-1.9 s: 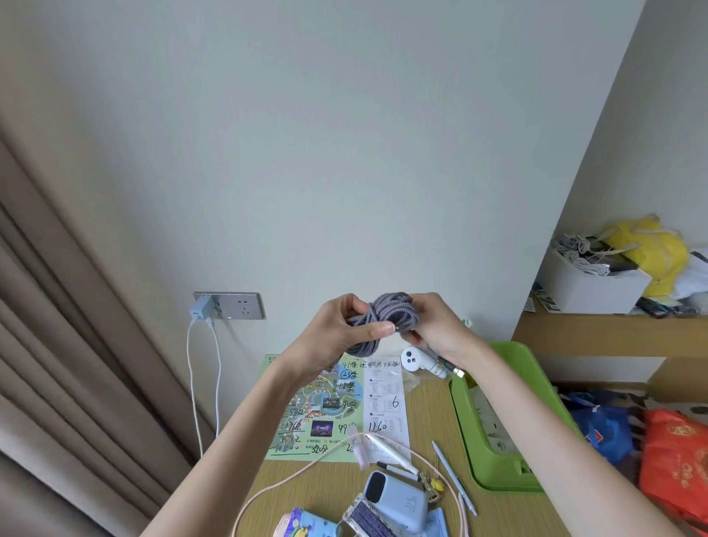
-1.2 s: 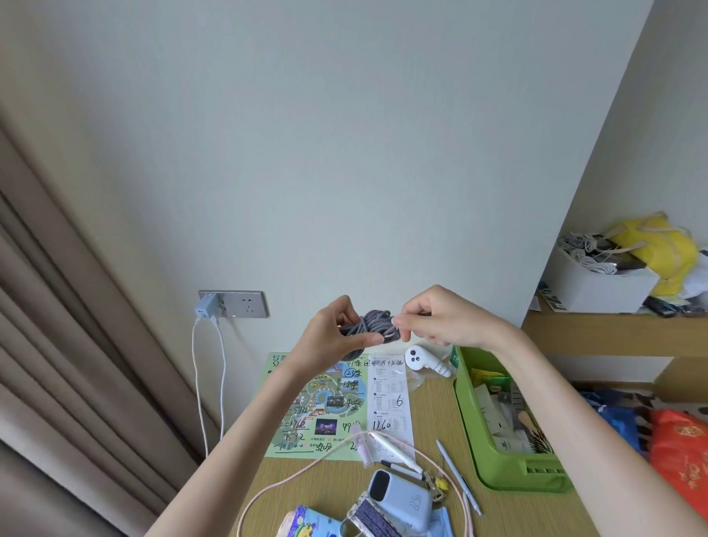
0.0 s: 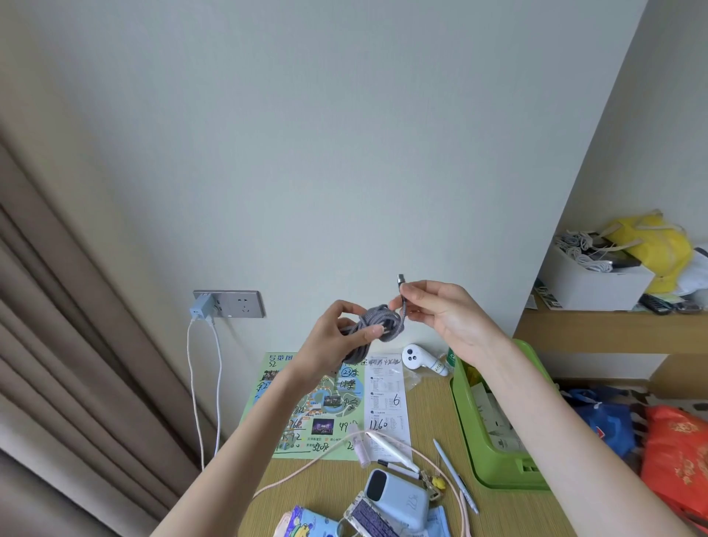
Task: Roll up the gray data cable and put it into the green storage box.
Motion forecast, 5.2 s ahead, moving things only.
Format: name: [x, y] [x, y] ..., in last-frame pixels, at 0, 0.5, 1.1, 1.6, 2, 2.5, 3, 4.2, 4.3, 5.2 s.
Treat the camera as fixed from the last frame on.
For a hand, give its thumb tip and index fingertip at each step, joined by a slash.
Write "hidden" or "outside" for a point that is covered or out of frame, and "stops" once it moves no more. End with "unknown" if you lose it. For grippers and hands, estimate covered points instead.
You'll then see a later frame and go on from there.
gray coiled data cable: [374, 329] [364, 309] [371, 307] [371, 311] [373, 305] [376, 315] [380, 320] [392, 330] [395, 332] [427, 370]
left hand: [383, 327]/[368, 317] [373, 306]/[357, 305] [391, 327]/[360, 311] [393, 332]/[360, 314] [394, 323]/[362, 308] [381, 325]/[365, 319] [384, 329]/[371, 326] [399, 340]/[387, 336] [402, 344]/[390, 340] [432, 375]/[410, 362]
right hand: [400, 289]/[396, 295] [378, 306]/[385, 313] [387, 310]/[398, 301] [381, 316]/[390, 313] [381, 315]/[396, 302] [405, 316]/[389, 288] [388, 320]/[383, 307] [404, 336]/[386, 323] [409, 339]/[390, 325] [433, 347]/[431, 352]

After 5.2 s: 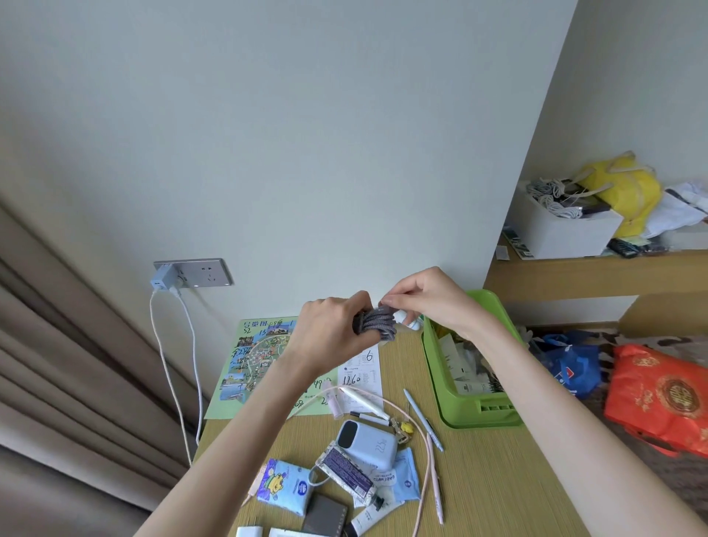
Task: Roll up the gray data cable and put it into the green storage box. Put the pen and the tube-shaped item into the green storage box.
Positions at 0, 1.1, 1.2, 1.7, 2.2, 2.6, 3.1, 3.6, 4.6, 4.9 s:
gray coiled data cable: [375, 322] [476, 340] [480, 339] [480, 318] [472, 349] [460, 350] stops
light blue pen: [424, 420] [424, 420] [424, 420] [424, 420] [424, 420] [424, 420] [424, 420] [424, 420] [441, 422] [409, 380]
pink pen: [435, 479] [435, 479] [435, 479] [435, 479] [435, 479] [435, 479] [435, 479] [451, 497] [486, 452] [455, 435]
left hand: [379, 327]/[360, 316] [476, 352]/[465, 337] [476, 350]/[465, 330] [473, 324]/[467, 310] [461, 344]/[463, 333] [446, 320]/[448, 314] [363, 453]/[370, 452] [379, 476]/[384, 469] [435, 414]/[441, 414] [407, 385]/[410, 385]
right hand: [383, 300]/[382, 305] [515, 309]/[507, 312] [521, 309]/[513, 313] [511, 317]/[511, 315] [503, 336]/[498, 334] [486, 346]/[480, 342] [422, 454]/[422, 458] [447, 493]/[452, 476] [488, 463]/[490, 467] [460, 444]/[459, 450]

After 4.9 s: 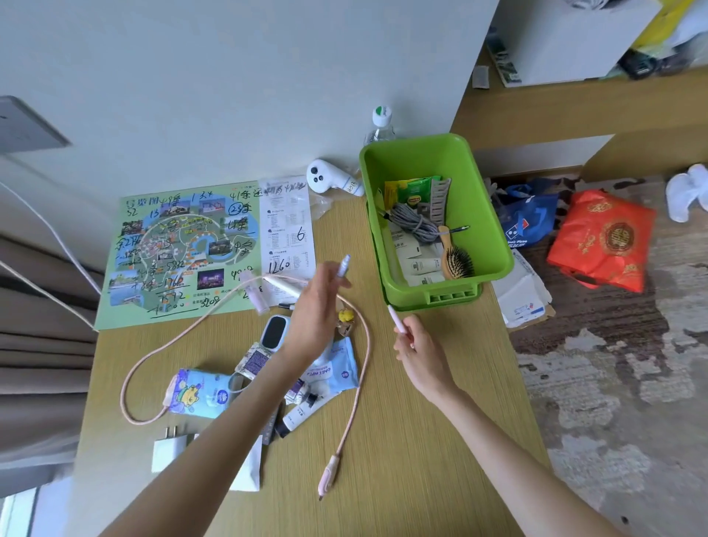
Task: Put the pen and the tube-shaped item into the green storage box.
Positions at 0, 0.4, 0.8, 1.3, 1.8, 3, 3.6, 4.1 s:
light blue pen: [341, 271] [239, 274] [237, 281] [239, 282] [211, 316] [196, 363] [216, 304] [296, 202]
pink pen: [398, 322] [307, 298] [296, 290] [303, 280] [295, 277] [283, 357] [304, 297] [418, 193]
slim white tube: [285, 286] [285, 286] [285, 284] [284, 282] [284, 270] [267, 366] [290, 305] [413, 189]
small black-capped cosmetic stick: [303, 308] [303, 308] [293, 308] [293, 276] [294, 281] hidden hidden hidden
small pale pink bottle: [256, 293] [256, 293] [256, 293] [252, 285] [228, 297] [207, 369] [225, 315] [308, 201]
purple and silver cream tube: [258, 365] [258, 365] [258, 365] [258, 365] [258, 365] [263, 373] [290, 314] [411, 207]
left hand: [336, 279]/[340, 277] [235, 285]/[239, 285] [255, 281]/[236, 294] [253, 295]/[237, 294] [235, 319]/[227, 312] [213, 384]/[190, 374] [240, 328]/[218, 334] [315, 195]/[306, 222]
right hand: [402, 333]/[402, 338] [316, 306]/[322, 313] [295, 302]/[300, 295] [287, 288]/[300, 277] [283, 282]/[299, 286] [263, 397]/[289, 366] [283, 346]/[314, 334] [397, 217]/[427, 221]

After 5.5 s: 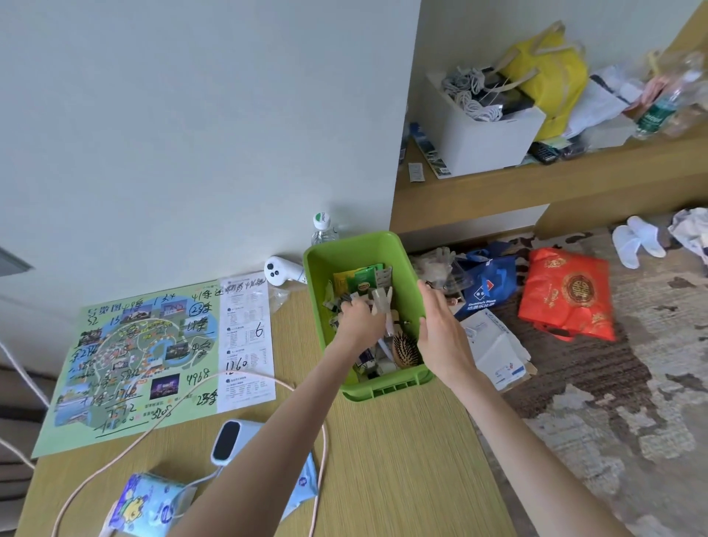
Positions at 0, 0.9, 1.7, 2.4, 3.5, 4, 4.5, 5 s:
light blue pen: [377, 316] [367, 326] stops
small yellow charm trinket: hidden [301, 416] [270, 387] [167, 466] outside [194, 467] [235, 355] [262, 336]
light blue power bank: [238, 444] [238, 444] [238, 444] [247, 433] [279, 421] stops
blue and white wipes packet: [302, 484] [302, 484] [302, 484] [302, 484] [302, 474] [258, 424] [352, 301] [337, 346]
white tube with black cap: [260, 533] [260, 533] [260, 533] [260, 533] [283, 527] [224, 457] [261, 342] [284, 322]
left hand: [377, 311]/[357, 305] [304, 424]/[304, 400] [271, 386]/[271, 382] [167, 447]/[174, 456] outside/[253, 521] [227, 477]/[193, 486] [267, 351]/[234, 372] [292, 328]/[267, 348]
right hand: [424, 320]/[421, 278] [331, 451]/[318, 447] [322, 448]/[314, 446] [264, 456]/[257, 414] [301, 489]/[286, 467] [277, 418]/[269, 415] [367, 294]/[361, 294] [345, 342]/[350, 350]

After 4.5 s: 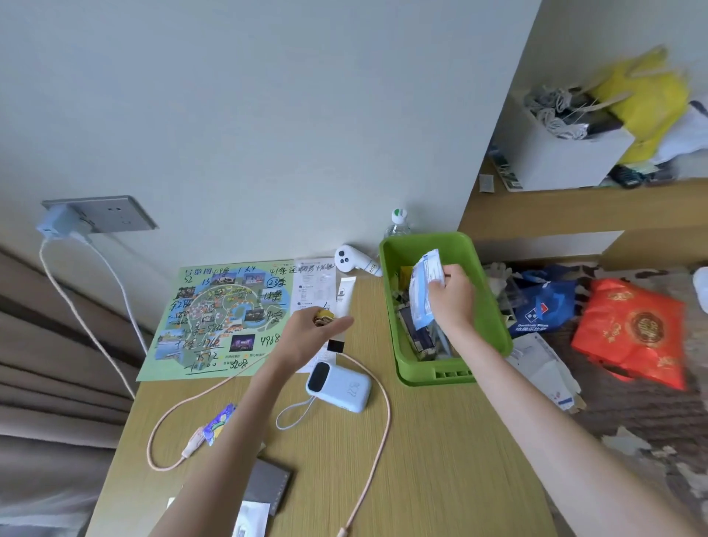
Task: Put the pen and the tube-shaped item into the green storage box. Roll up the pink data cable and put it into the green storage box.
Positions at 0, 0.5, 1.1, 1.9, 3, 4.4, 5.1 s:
pink data cable: [347, 357] [347, 357] [347, 357] [347, 357] [347, 357] [239, 393] [215, 394]
small yellow charm trinket: [323, 317] [345, 305] hidden hidden hidden hidden hidden
blue and white wipes packet: [426, 288] [404, 329] [406, 331] [408, 333] [408, 333] [408, 333] hidden
white tube with black cap: [343, 310] [362, 298] [440, 306] [440, 316] stops
white charger plug: [182, 511] [182, 511] [182, 511] [182, 511] [182, 511] [182, 511] [180, 490]
left hand: [351, 317]/[321, 330] [372, 302]/[348, 316] [451, 299]/[431, 317] [435, 272]/[443, 269] [329, 406]/[337, 373] [203, 408]/[208, 421] [197, 490]/[172, 478]
right hand: [440, 284]/[434, 283] [410, 326]/[416, 333] [483, 313]/[490, 282] [485, 312]/[493, 280] [385, 462]/[385, 466] [243, 421]/[251, 423] [236, 438]/[231, 430]

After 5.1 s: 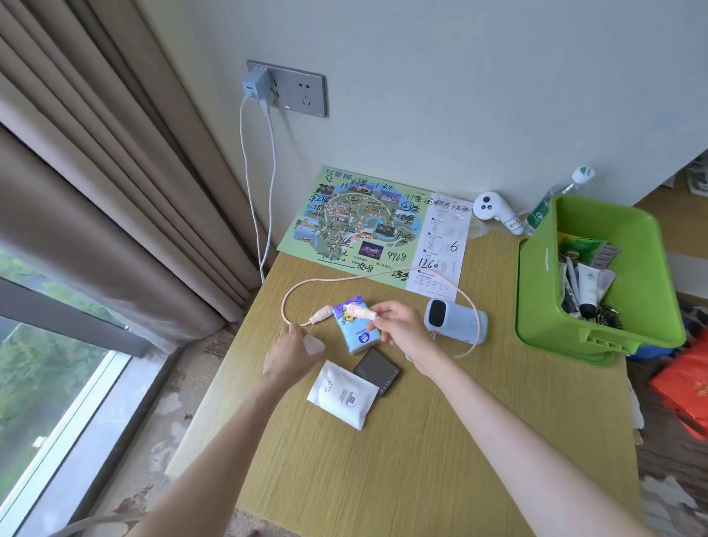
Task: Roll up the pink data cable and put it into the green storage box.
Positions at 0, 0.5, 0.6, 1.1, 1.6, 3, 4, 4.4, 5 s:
pink data cable: [404, 271] [428, 269] [438, 273] [466, 295] [391, 272] [491, 164] [443, 181] [444, 134] [475, 86]
white charger plug: [313, 345] [343, 275] [341, 268] [348, 268] [360, 274] [436, 134] [373, 90] [393, 133] [395, 108]
left hand: [323, 352]/[302, 335] [344, 260]/[348, 274] [345, 253]/[350, 266] [359, 249]/[361, 267] [373, 252]/[368, 268] [474, 98]/[466, 124] [387, 59]/[389, 69] [442, 96]/[421, 141] [433, 84]/[441, 99]
right hand: [378, 321]/[372, 314] [381, 287]/[385, 288] [385, 281]/[389, 282] [388, 274]/[394, 273] [396, 271]/[401, 271] [505, 116]/[495, 158] [452, 187]/[442, 206] [452, 103]/[452, 121] [506, 108]/[481, 139]

